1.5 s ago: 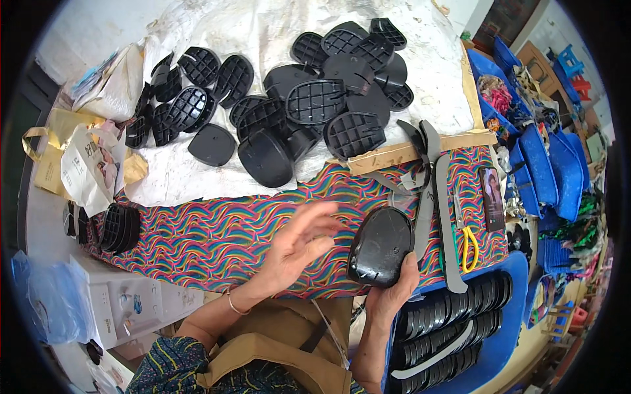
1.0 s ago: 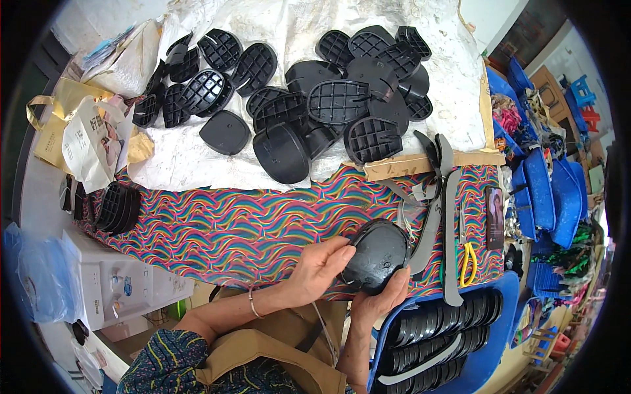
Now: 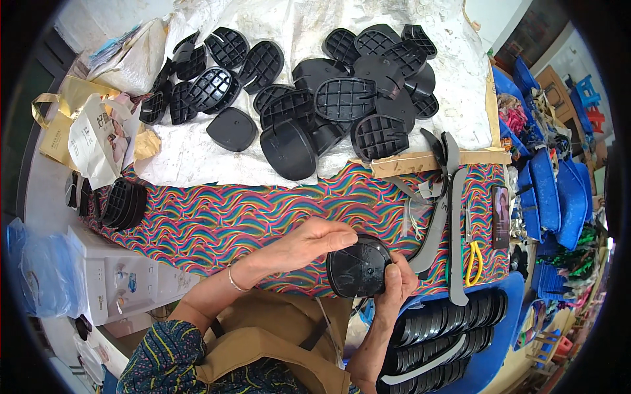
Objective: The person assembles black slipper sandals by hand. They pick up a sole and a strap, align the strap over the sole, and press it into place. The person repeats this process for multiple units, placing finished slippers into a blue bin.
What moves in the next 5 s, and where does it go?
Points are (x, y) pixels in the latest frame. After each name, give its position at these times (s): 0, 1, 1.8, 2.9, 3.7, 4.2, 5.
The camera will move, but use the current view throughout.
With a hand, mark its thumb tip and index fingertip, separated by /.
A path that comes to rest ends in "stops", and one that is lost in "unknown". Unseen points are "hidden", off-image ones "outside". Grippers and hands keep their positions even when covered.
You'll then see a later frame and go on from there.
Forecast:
black plastic heel block with wrapped edge: (359, 266) (342, 270) (330, 262) (111, 197) (122, 201) stops
black plastic heel block with grid underside: (289, 150) (289, 150) (289, 150) (289, 150) (289, 150) (294, 157) (287, 224)
left hand: (351, 237)/(353, 246) (352, 257)/(358, 250) (308, 233)/(346, 219) (137, 201)/(110, 165) (169, 182)/(157, 157) (310, 147)/(299, 116) (274, 226)/(278, 197)
right hand: (391, 265)/(378, 254) (369, 265)/(364, 253) (355, 252)/(335, 238) (319, 246)/(312, 241) outside/(391, 392) outside/(420, 393) (439, 239)/(439, 242)

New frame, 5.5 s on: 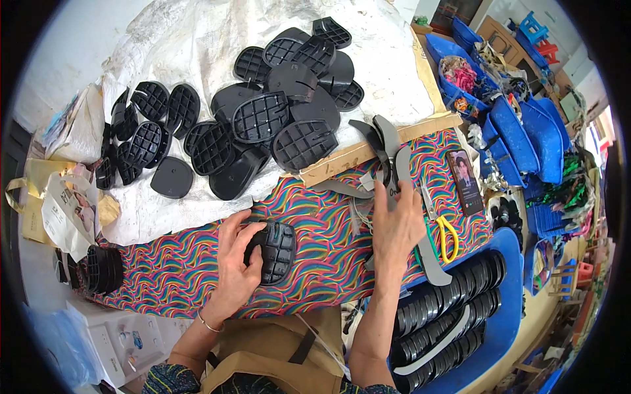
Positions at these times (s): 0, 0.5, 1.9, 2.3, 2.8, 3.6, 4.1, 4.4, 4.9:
black plastic heel block with grid underside: (269, 252) (268, 240) (288, 279) (290, 276) (294, 274) (286, 269) (285, 266) (283, 269) (252, 291)
curved gray and black strip: (386, 187) (354, 278) (319, 258) (319, 257) (321, 259) (318, 264) (316, 268) (314, 270) (289, 302)
left hand: (255, 252)/(264, 227) (296, 260)/(309, 247) (292, 257)/(301, 246) (295, 251)/(301, 244) (297, 251)/(303, 243) (289, 245)/(294, 236) (286, 238)/(292, 230) (283, 246)/(284, 231) (225, 281)/(234, 260)
right hand: (385, 189)/(399, 186) (358, 267)/(355, 263) (327, 258)/(322, 248) (327, 258)/(321, 249) (330, 258)/(328, 242) (325, 287)/(318, 270) (323, 294)/(317, 280) (327, 289)/(321, 280) (315, 294)/(308, 277)

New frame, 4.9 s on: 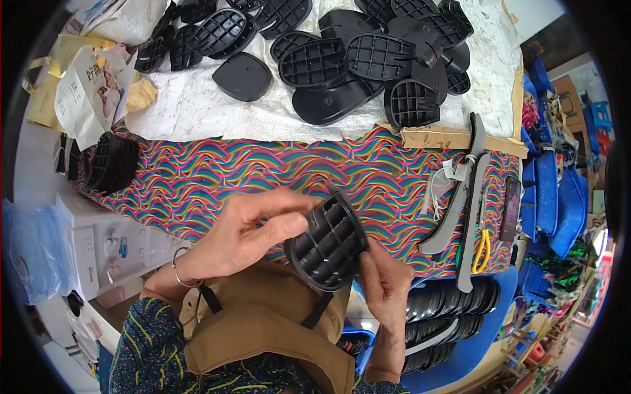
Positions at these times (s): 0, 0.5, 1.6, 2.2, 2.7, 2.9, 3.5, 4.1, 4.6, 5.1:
black plastic heel block with grid underside: (326, 241) (293, 267) (324, 277) (333, 261) (358, 245) (363, 237) (361, 232) (375, 245) (386, 257) (351, 235)
curved gray and black strip: (355, 264) (323, 255) (358, 278) (353, 233) (373, 208) (381, 202) (378, 194) (394, 227) (402, 245) (362, 195)
left hand: (295, 220)/(309, 197) (319, 277)/(352, 235) (324, 284)/(350, 264) (337, 251)/(348, 220) (366, 232)/(377, 199) (372, 226)/(386, 196) (370, 216)/(383, 186) (375, 237)/(393, 211) (367, 258)/(391, 244) (355, 223)/(349, 189)
right hand: (368, 259)/(368, 239) (336, 271)/(338, 237) (395, 282)/(402, 272) (356, 275)/(358, 271) (374, 261)/(367, 245) (366, 269)/(370, 243) (362, 268)/(363, 251) (350, 280)/(361, 250) (346, 282)/(353, 257) (389, 255)/(368, 232)

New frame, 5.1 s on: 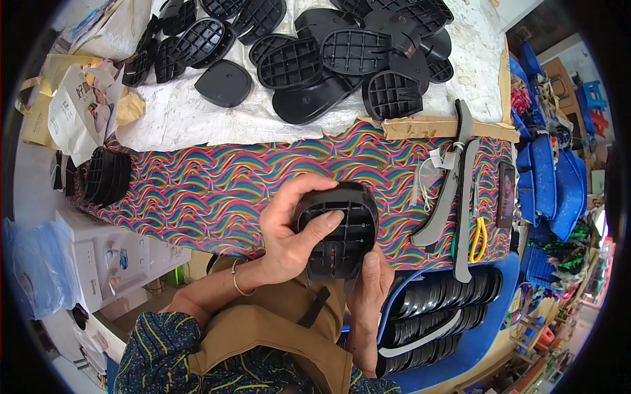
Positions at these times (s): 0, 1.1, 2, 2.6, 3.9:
black plastic heel block with grid underside: (336, 230) (378, 242) (385, 243) (377, 249) (326, 252)
curved gray and black strip: (344, 190) (405, 202) (408, 207) (396, 215) (363, 226)
left hand: (337, 218)/(329, 185) (343, 211)/(377, 175) (367, 219)/(370, 209) (375, 231)/(376, 204) (342, 247)/(367, 200)
right hand: (377, 249)/(355, 227) (417, 233)/(406, 216) (422, 242)/(413, 226) (412, 242)/(398, 230) (368, 239)/(365, 221)

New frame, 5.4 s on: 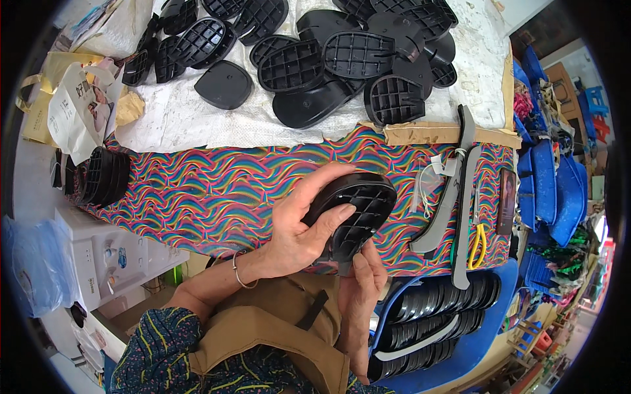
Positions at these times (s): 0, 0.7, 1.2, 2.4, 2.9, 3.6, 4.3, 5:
black plastic heel block with grid underside: (352, 218) (347, 225) (357, 231) (354, 245) (360, 236) (366, 227) (369, 218) (376, 223)
curved gray and black strip: (369, 178) (366, 184) (371, 216) (367, 236) (373, 229) (378, 218) (384, 215) (382, 220)
left hand: (346, 214)/(346, 170) (350, 218)/(348, 179) (353, 238)/(372, 209) (352, 245)/(364, 223) (357, 236)/(368, 209) (354, 221)/(343, 210) (345, 220)/(366, 195) (358, 225)/(385, 209)
right hand: (356, 255)/(358, 226) (374, 228)/(371, 213) (383, 228)/(388, 209) (361, 247)/(374, 226) (368, 240)/(380, 224) (378, 226)/(387, 213) (409, 236)/(423, 213) (381, 224)/(395, 208)

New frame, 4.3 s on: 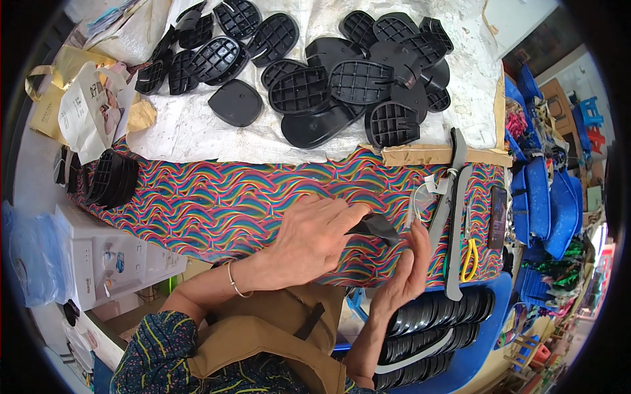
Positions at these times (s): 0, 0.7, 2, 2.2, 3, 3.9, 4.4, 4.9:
black plastic heel block with grid underside: (367, 230) (373, 236) (349, 246) (363, 263) (380, 243) (373, 250) (360, 253) (353, 252)
curved gray and black strip: (381, 228) (379, 234) (350, 226) (354, 241) (392, 210) (387, 217) (373, 222) (366, 223)
left hand: (345, 233)/(364, 209) (356, 238)/(382, 223) (344, 253)/(353, 254) (350, 268)/(362, 279) (360, 218)/(369, 222) (366, 248)/(381, 217) (362, 223)/(364, 226) (363, 235)/(361, 234)
right hand: (403, 247)/(416, 227) (377, 237)/(390, 223) (403, 265)/(367, 274) (400, 239)/(373, 230) (406, 260)/(402, 240) (410, 256)/(396, 240) (396, 252)/(379, 235) (382, 252)/(374, 237)

